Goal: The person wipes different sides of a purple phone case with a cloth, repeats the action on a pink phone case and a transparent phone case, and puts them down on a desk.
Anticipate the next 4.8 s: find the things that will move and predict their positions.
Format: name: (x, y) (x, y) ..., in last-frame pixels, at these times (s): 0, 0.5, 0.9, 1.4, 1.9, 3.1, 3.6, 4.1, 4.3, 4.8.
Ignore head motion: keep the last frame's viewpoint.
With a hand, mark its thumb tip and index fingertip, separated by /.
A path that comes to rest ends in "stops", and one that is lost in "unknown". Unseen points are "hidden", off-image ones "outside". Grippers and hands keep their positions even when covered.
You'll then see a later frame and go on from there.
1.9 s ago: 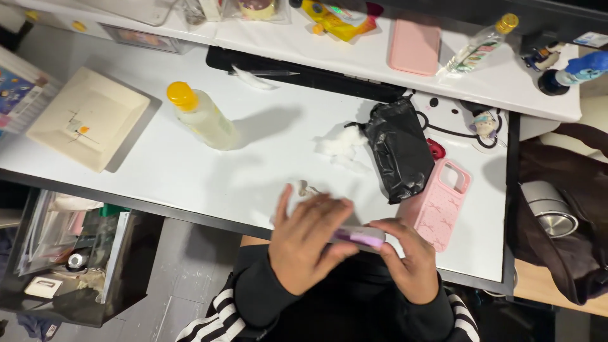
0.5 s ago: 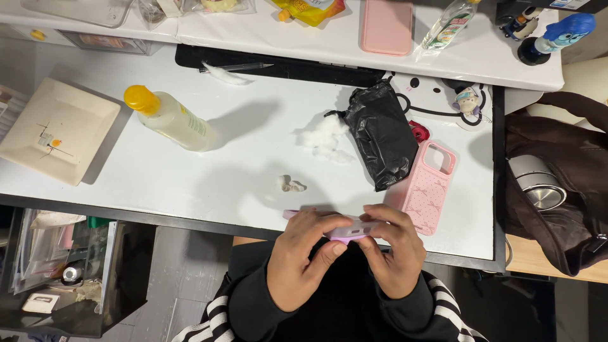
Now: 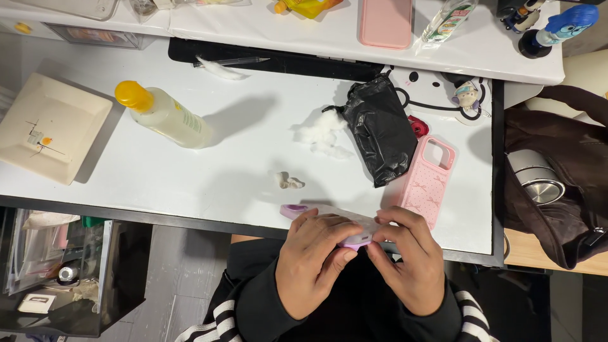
purple phone case: (340, 226) (343, 224) (344, 233) (347, 227) (353, 233) (356, 235) (363, 237) (349, 229) (351, 232) (334, 226)
left hand: (357, 252)/(357, 226) (344, 234)/(338, 215) (338, 229)/(329, 214) (323, 221)/(322, 210) (362, 249)/(358, 224) (359, 239)/(348, 219) (356, 245)/(357, 234) (332, 230)/(326, 218) (334, 229)/(329, 219) (327, 216)/(321, 204)
right hand: (369, 243)/(380, 235) (359, 243)/(381, 219) (357, 231)/(372, 226) (363, 227)/(368, 220) (353, 235)/(359, 219) (361, 234)/(368, 220) (364, 232)/(375, 231) (376, 226)/(379, 212) (375, 228)/(382, 219) (347, 225)/(350, 209)

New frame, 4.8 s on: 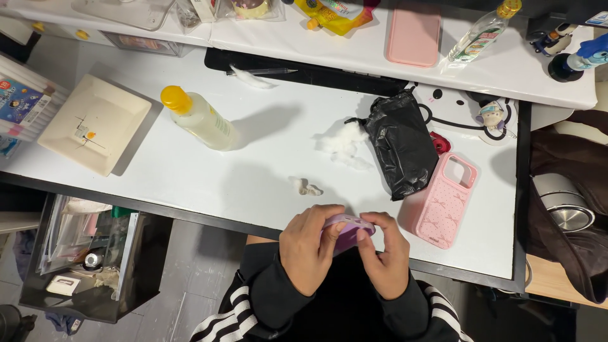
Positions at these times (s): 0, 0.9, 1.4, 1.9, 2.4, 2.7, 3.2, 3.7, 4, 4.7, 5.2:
purple phone case: (349, 232) (349, 248) (350, 251) (351, 248) (365, 237) (363, 238) (354, 241) (354, 238) (350, 240) (344, 242) (347, 247)
left hand: (343, 221)/(338, 208) (354, 235)/(353, 223) (353, 236)/(359, 221) (361, 231)/(355, 214) (328, 220)/(319, 207) (346, 225)/(342, 209) (348, 227)/(343, 209) (327, 213)/(325, 205) (340, 221)/(338, 212) (344, 218)/(343, 204) (343, 220)/(347, 206)
right hand: (361, 233)/(365, 217) (368, 234)/(372, 223) (373, 233)/(381, 225) (373, 229)/(378, 218) (422, 217)/(426, 207) (399, 222)/(402, 210) (365, 225)/(370, 214) (381, 223)/(387, 218) (362, 223)/(366, 211) (352, 220)/(352, 209) (354, 221)/(358, 213)

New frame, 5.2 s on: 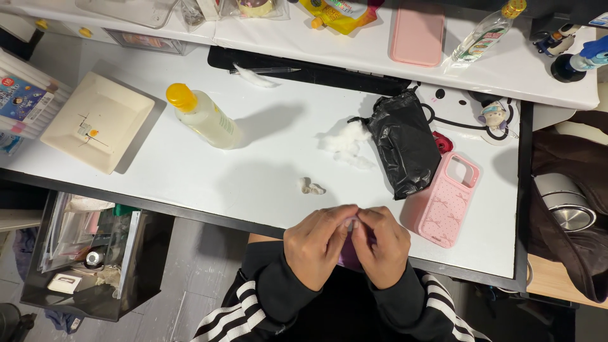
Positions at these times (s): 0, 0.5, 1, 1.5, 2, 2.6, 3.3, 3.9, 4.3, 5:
purple phone case: (350, 247) (351, 252) (349, 239) (370, 222) (376, 222) (265, 123) (276, 130) stops
fluffy white cotton wad: (345, 142) (345, 142) (345, 142) (345, 142) (345, 142) (345, 142) (345, 142) (343, 145) (475, 161) (570, 189)
thin white cotton strip: (255, 77) (255, 77) (255, 77) (255, 77) (255, 77) (255, 77) (255, 77) (255, 77) (255, 77) (378, 98)
left hand: (346, 219)/(350, 206) (347, 220)/(344, 211) (340, 213)/(332, 193) (348, 221)/(338, 197) (338, 216)/(328, 208) (257, 167)/(247, 155) (315, 197)/(314, 179) (310, 186)/(310, 175) (331, 182)/(333, 172) (347, 105)/(349, 92)
right hand: (357, 220)/(361, 213) (365, 215)/(367, 201) (378, 207)/(384, 197) (414, 201)/(417, 195) (425, 199)/(426, 193) (485, 197)/(514, 179) (458, 202)/(493, 184) (349, 159)/(341, 141) (470, 169)/(479, 166) (558, 206)/(567, 174)

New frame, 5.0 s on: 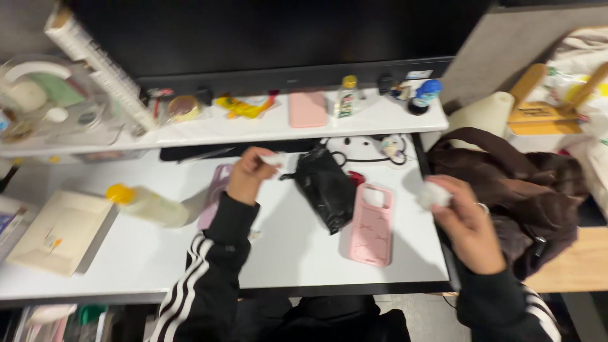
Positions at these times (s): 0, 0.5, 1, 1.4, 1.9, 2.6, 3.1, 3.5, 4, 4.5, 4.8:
fluffy white cotton wad: (432, 195) (490, 208) hidden hidden hidden hidden hidden hidden hidden hidden hidden
smartphone in a beige case: hidden (564, 187) (564, 187) (564, 187) (564, 187) (578, 205) (597, 283) (529, 300) outside (545, 293) (539, 293)
wooden drawer: hidden hidden hidden hidden hidden hidden hidden (489, 292) (516, 312) (511, 312) (521, 308)
left hand: (274, 167)/(272, 157) (443, 239)/(448, 205) (382, 247)/(389, 223) (392, 251)/(396, 229) (426, 221)/(427, 201) (421, 214)/(427, 194) (418, 212)/(426, 191) (417, 218)/(426, 197) stops
right hand: (435, 209)/(430, 184) (491, 220)/(486, 188) (589, 154)/(607, 157) (598, 127)/(602, 122) (594, 145)/(587, 145) (540, 217)/(579, 225) (602, 279)/(572, 273) (560, 311)/(521, 281) outside/(572, 322) (596, 303)/(599, 310) (581, 317)/(580, 320)

